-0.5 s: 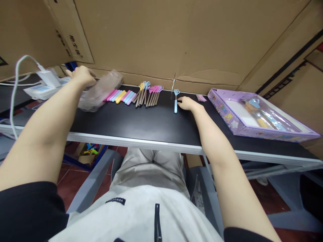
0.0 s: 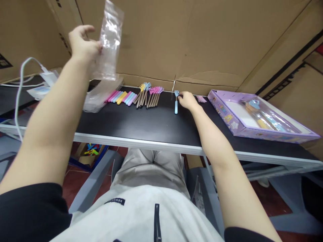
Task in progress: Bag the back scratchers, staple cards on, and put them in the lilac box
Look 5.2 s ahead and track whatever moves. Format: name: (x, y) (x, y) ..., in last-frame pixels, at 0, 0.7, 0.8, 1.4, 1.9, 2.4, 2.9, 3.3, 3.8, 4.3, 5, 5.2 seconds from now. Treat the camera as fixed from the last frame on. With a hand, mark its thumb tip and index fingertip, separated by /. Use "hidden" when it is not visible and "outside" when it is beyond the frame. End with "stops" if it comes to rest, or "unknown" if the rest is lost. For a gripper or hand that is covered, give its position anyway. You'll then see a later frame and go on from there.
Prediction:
blue back scratcher: (177, 102) (177, 102) (177, 102) (177, 102) (177, 102) (177, 102) (177, 102) (177, 102) (177, 102) (177, 102) (182, 104) (184, 103)
clear plastic bag: (110, 42) (145, 55) (143, 57) (140, 78) (143, 92) (139, 90) (138, 89) (138, 89) (136, 89) (126, 86) stops
left hand: (102, 48)/(94, 30) (146, 66)/(141, 61) (147, 67)/(144, 63) (136, 60)/(133, 60) (126, 69)/(123, 69) (162, 104)/(164, 83) (158, 94)/(164, 90) (157, 94)/(161, 91) (156, 95)/(160, 94) (144, 93)/(147, 92) stops
right hand: (178, 97)/(176, 97) (153, 94)/(155, 98) (153, 98)/(154, 99) (160, 105)/(162, 105) (164, 104)/(166, 104) (165, 101)/(167, 100) (159, 94)/(169, 98) (160, 89)/(172, 98) (158, 94)/(170, 99) (172, 102)/(176, 102) (183, 107)/(184, 103) (188, 107)/(189, 103)

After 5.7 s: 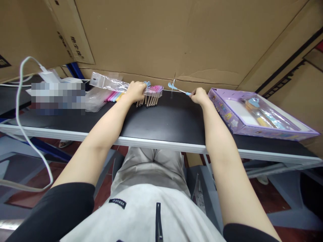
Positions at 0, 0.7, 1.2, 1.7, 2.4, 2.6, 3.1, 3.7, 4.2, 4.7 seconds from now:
blue back scratcher: (184, 92) (174, 93) (167, 93) (159, 94) (152, 93) (149, 93) (145, 93) (160, 93) (167, 101) (167, 102)
clear plastic bag: (125, 86) (126, 88) (131, 89) (135, 90) (138, 91) (140, 91) (141, 92) (160, 92) (168, 101) (169, 101)
left hand: (142, 95)/(145, 92) (141, 93)/(145, 92) (147, 95)/(150, 94) (148, 95)/(151, 94) (146, 94)/(149, 94) (147, 94)/(151, 94) (151, 95)/(156, 95) (163, 100)/(167, 96) (166, 109)/(172, 107) (162, 107)/(173, 108)
right hand: (189, 96)/(190, 96) (182, 93)/(186, 93) (173, 94)/(177, 93) (165, 96)/(168, 95) (172, 97)/(172, 97) (169, 97)/(169, 97) (164, 97)/(165, 98) (159, 108)/(165, 110) (164, 111)/(170, 114) (171, 107)/(173, 111)

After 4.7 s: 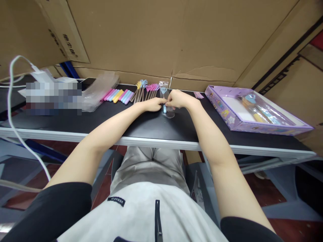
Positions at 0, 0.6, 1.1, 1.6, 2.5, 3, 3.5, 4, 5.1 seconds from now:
blue back scratcher: (164, 100) (163, 101) (160, 104) (157, 104) (157, 104) (156, 103) (156, 104) (156, 104) (145, 107)
clear plastic bag: (166, 99) (165, 101) (161, 104) (159, 105) (158, 105) (158, 105) (158, 105) (157, 105) (146, 107)
small pink header card: (198, 95) (198, 95) (198, 95) (198, 95) (199, 94) (189, 93) (178, 92) stops
left hand: (160, 106)/(170, 106) (160, 105)/(167, 106) (159, 102)/(164, 105) (158, 102)/(164, 104) (153, 104)/(163, 104) (153, 105)/(163, 103) (153, 104)/(163, 103) (153, 104)/(163, 103) (175, 101)/(170, 93)
right hand: (168, 105)/(170, 109) (175, 103)/(173, 100) (205, 94)/(203, 93) (198, 95)/(205, 95) (198, 94)/(204, 95) unknown

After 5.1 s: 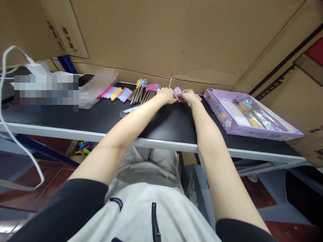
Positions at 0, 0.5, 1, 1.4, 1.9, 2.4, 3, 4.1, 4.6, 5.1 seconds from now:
blue back scratcher: (143, 106) (145, 106) (144, 106) (143, 107) (143, 107) (144, 107) (143, 106) (144, 105) (144, 106) (159, 104)
clear plastic bag: (144, 106) (145, 108) (144, 108) (143, 107) (143, 107) (144, 107) (144, 107) (145, 106) (145, 106) (160, 104)
left hand: (174, 102)/(169, 94) (175, 102)/(170, 93) (174, 103)/(170, 94) (170, 92)/(170, 95) (168, 91)/(169, 94) (175, 104)/(172, 94) (174, 103)/(171, 94) (173, 103)/(170, 94) (172, 102)/(168, 92) (167, 100)/(166, 100)
right hand: (176, 97)/(179, 94) (176, 93)/(180, 91) (174, 97)/(177, 94) (175, 97)/(177, 93) (175, 93)/(174, 93) (177, 94)/(177, 92) (175, 94)/(176, 93) (176, 94)/(175, 93) (172, 87)/(174, 90) (178, 94)/(178, 94)

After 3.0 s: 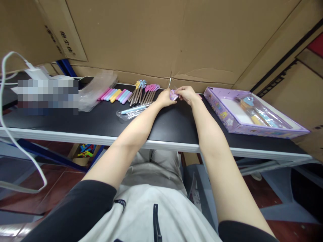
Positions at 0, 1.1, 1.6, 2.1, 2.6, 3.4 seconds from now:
blue back scratcher: (143, 107) (144, 106) (144, 106) (159, 104) (160, 95) (162, 77)
clear plastic bag: (144, 108) (145, 107) (145, 107) (160, 105) (161, 96) (163, 79)
small pink header card: (173, 95) (172, 94) (172, 94) (175, 93) (167, 84) (150, 65)
left hand: (174, 103)/(171, 94) (173, 103)/(170, 94) (172, 102)/(168, 92) (167, 100)/(166, 100) unknown
right hand: (175, 94)/(176, 92) (176, 94)/(175, 93) (172, 87)/(174, 89) (178, 93)/(178, 93) (171, 81)/(175, 79) (166, 86)/(167, 82)

